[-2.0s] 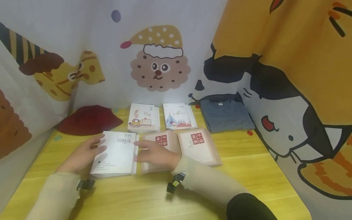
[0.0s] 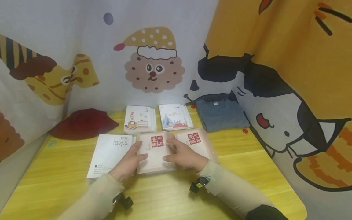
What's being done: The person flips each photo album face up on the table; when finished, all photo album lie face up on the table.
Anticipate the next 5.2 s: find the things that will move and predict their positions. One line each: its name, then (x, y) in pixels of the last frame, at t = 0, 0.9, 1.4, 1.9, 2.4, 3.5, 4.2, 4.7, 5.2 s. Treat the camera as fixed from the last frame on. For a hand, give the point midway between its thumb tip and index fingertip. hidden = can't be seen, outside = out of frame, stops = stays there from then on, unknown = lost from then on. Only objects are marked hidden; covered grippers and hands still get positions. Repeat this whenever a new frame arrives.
pink photo album with red characters: (156, 152) (156, 153) (157, 155) (155, 152) (153, 149) (161, 148) (163, 150) stops
left hand: (144, 148) (144, 149) (147, 150) (148, 147) (144, 143) (157, 145) (156, 152) (152, 151) (151, 153)
right hand: (165, 149) (164, 148) (164, 149) (162, 150) (159, 150) (163, 137) (166, 147) stops

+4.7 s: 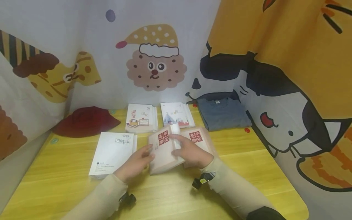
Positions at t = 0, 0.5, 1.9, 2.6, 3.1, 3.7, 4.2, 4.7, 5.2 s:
pink photo album with red characters: (166, 149) (164, 150) (158, 148) stops
left hand: (153, 150) (153, 151) (149, 147) (147, 145) (160, 142) (180, 152) (185, 152) (187, 151) (190, 151)
right hand: (171, 144) (170, 144) (165, 150) (165, 149) (178, 141) (198, 135) (206, 138) stops

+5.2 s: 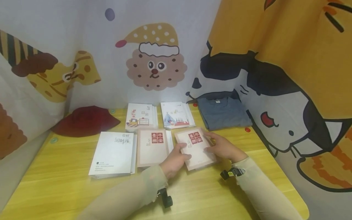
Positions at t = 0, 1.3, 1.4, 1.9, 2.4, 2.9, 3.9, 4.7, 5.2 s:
pink photo album with red characters: (196, 149) (196, 148) (196, 148) (193, 143) (193, 141) (196, 140) (201, 141) (201, 143) (200, 145)
left hand: (190, 151) (192, 149) (192, 148) (189, 139) (187, 134) (190, 133) (198, 146) (193, 148) (189, 147)
right hand: (206, 141) (204, 143) (203, 143) (197, 143) (193, 140) (197, 131) (200, 137) (208, 141) (208, 141)

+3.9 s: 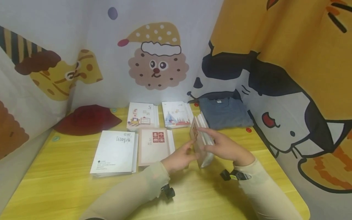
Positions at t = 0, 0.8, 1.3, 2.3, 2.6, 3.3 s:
pink photo album with red characters: (202, 141) (203, 143) (201, 144) (195, 145) (195, 144) (192, 144)
left hand: (199, 146) (194, 147) (190, 146) (188, 146) (188, 145) (186, 144)
right hand: (201, 137) (209, 140) (209, 141) (204, 147) (204, 146) (202, 145)

